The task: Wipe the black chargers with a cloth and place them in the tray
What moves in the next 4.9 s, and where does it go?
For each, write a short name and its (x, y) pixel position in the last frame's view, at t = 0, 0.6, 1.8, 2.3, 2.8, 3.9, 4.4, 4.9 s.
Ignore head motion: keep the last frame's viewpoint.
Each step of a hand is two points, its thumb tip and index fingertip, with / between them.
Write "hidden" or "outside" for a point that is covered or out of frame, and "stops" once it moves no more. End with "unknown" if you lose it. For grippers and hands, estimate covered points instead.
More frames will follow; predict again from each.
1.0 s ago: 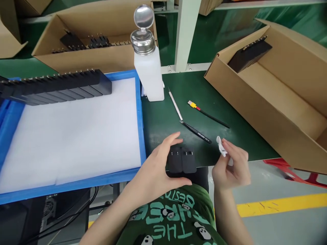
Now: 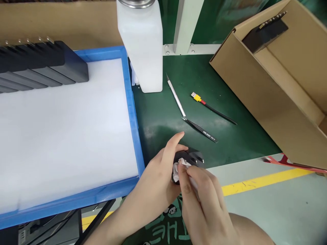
white cloth: (181, 170) (191, 152) (197, 172) (212, 177) (230, 177) (128, 239) (198, 176) (142, 209)
pair of black chargers: (187, 164) (186, 168) (185, 166) (188, 165) (168, 183) (136, 186) (126, 184) (125, 176)
left hand: (179, 174)/(183, 134) (180, 172)/(186, 136) (182, 173)/(188, 149) (186, 175)/(191, 145) unknown
right hand: (185, 183)/(178, 168) (215, 154)/(199, 155) (209, 191)/(195, 174) (233, 198)/(214, 182) (248, 194)/(279, 196) unknown

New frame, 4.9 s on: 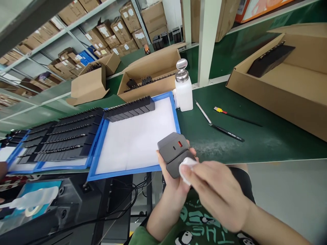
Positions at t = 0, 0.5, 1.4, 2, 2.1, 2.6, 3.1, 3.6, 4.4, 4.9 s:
white cloth: (187, 169) (188, 166) (211, 147) (211, 147) (211, 147) (211, 147) (208, 145) (286, 136) (223, 156) (222, 162)
pair of black chargers: (176, 154) (177, 159) (230, 130) (255, 67) (255, 67) (252, 68) stops
set of three black chargers: (146, 105) (146, 105) (146, 105) (146, 105) (146, 105) (146, 105) (145, 104) (211, 146) stops
left hand: (156, 147)/(179, 141) (166, 152)/(190, 151) (229, 160)/(201, 118) unknown
right hand: (200, 180)/(183, 169) (207, 184)/(186, 168) (246, 139)/(254, 109) (254, 56)/(263, 49) unknown

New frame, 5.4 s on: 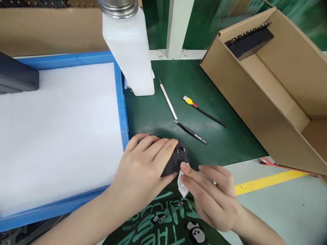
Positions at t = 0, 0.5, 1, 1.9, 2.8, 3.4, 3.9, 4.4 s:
white cloth: (183, 182) (177, 169) (176, 174) (176, 179) (159, 185) (193, 163) (171, 135) (166, 143)
set of three black chargers: (172, 158) (169, 159) (169, 158) (170, 159) (166, 160) (164, 162) stops
left hand: (173, 159)/(176, 144) (168, 161)/(172, 145) (166, 159)/(170, 142) (158, 161)/(164, 147) (139, 168)/(148, 140) unknown
right hand: (201, 184)/(184, 178) (181, 180)/(171, 166) (178, 187)/(171, 175) (172, 185)/(164, 179) (154, 194)/(152, 193) (202, 169)/(186, 160) (181, 128)/(158, 135) (175, 135)/(163, 155)

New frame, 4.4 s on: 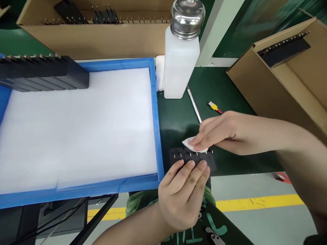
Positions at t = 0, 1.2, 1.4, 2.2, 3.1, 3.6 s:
white cloth: (194, 144) (231, 160) (215, 161) (217, 156) (235, 179) (229, 163)
set of three black chargers: (192, 159) (196, 160) (195, 158) (193, 155) (195, 155) (195, 152)
left hand: (200, 175)/(207, 170) (195, 172)/(204, 136) (204, 165)/(203, 137) (196, 156)/(196, 148) (201, 162)/(195, 147) (203, 160)/(194, 147)
right hand: (209, 138)/(198, 155) (232, 173)/(224, 166) (232, 172)/(226, 165) (220, 176)/(207, 165) (239, 172)/(230, 174) (234, 169)/(227, 166)

